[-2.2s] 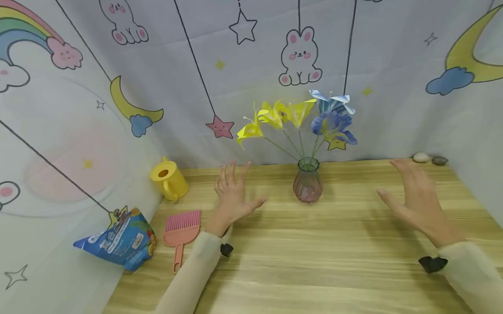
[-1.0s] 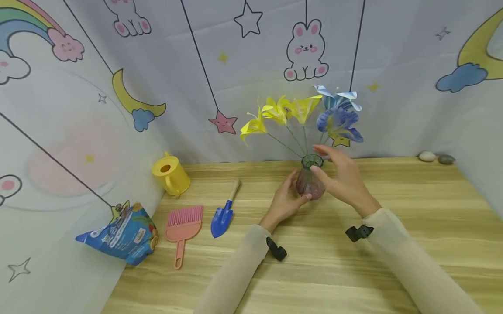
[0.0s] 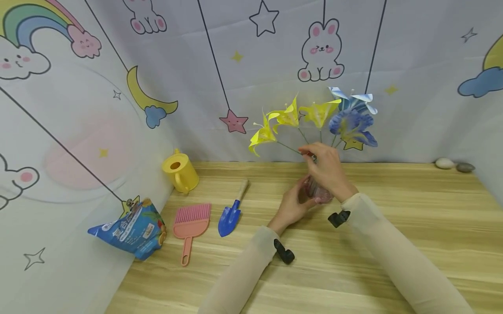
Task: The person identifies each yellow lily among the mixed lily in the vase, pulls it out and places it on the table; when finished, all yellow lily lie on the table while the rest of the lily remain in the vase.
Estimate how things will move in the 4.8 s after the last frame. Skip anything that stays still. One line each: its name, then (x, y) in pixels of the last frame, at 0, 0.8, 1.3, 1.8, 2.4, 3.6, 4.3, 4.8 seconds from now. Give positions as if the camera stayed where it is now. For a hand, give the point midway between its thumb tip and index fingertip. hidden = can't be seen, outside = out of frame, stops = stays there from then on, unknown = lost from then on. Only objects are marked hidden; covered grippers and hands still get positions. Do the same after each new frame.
yellow lily: (263, 135) (243, 125) (304, 99) (390, 92) (423, 112) (379, 162) stops
right hand: (299, 153) (283, 146) (331, 144) (397, 147) (419, 161) (391, 187) (390, 161) (343, 138)

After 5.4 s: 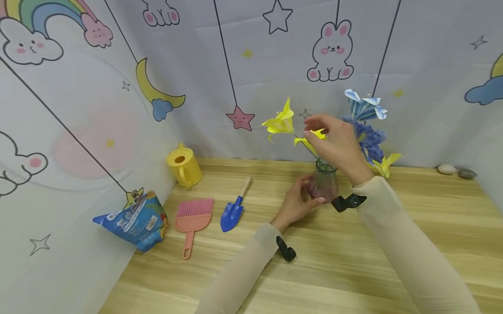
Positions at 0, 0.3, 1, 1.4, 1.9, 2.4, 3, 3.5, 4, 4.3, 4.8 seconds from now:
yellow lily: (281, 122) (281, 122) (280, 121) (279, 109) (285, 98) (286, 89) (303, 38) (377, 28) (435, 66) (447, 90) (444, 122)
right hand: (304, 128) (299, 127) (291, 131) (290, 121) (294, 112) (296, 103) (306, 63) (369, 56) (422, 88) (436, 111) (436, 140)

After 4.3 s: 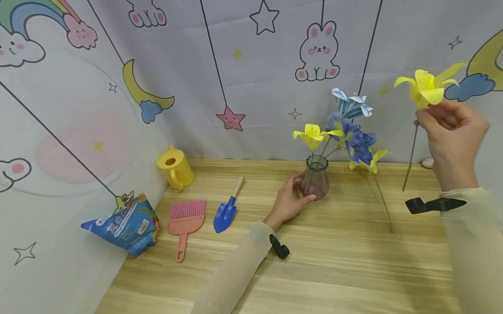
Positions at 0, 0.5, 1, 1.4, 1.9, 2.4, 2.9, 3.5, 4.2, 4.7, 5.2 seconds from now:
yellow lily: (427, 88) (425, 118) (418, 144) (416, 153) (414, 156) (406, 163) (396, 165) stops
right hand: (418, 108) (419, 136) (416, 158) (413, 167) (411, 169) (405, 176) (398, 177) (394, 180) (395, 181) (404, 182) (390, 177)

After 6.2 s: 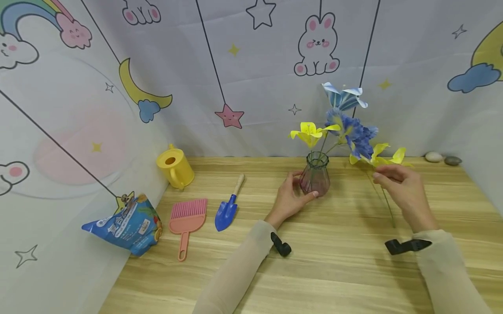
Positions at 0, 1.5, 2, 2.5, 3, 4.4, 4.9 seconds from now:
yellow lily: (311, 133) (311, 133) (311, 133) (310, 134) (311, 132) (335, 117) (332, 124)
right hand: (371, 171) (325, 159) (319, 154) (311, 149) (311, 148) (327, 135) (324, 143)

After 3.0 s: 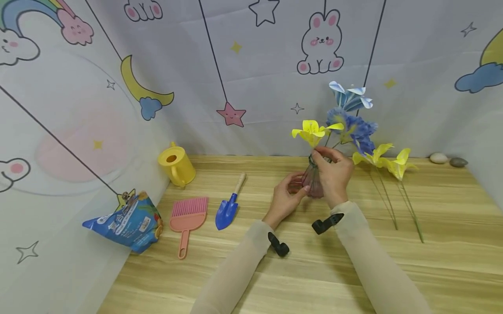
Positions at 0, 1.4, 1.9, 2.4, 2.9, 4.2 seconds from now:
yellow lily: (314, 132) (338, 117) (335, 123) (357, 96) (421, 74) (447, 145)
right hand: (313, 148) (330, 135) (327, 143) (344, 119) (403, 102) (443, 160)

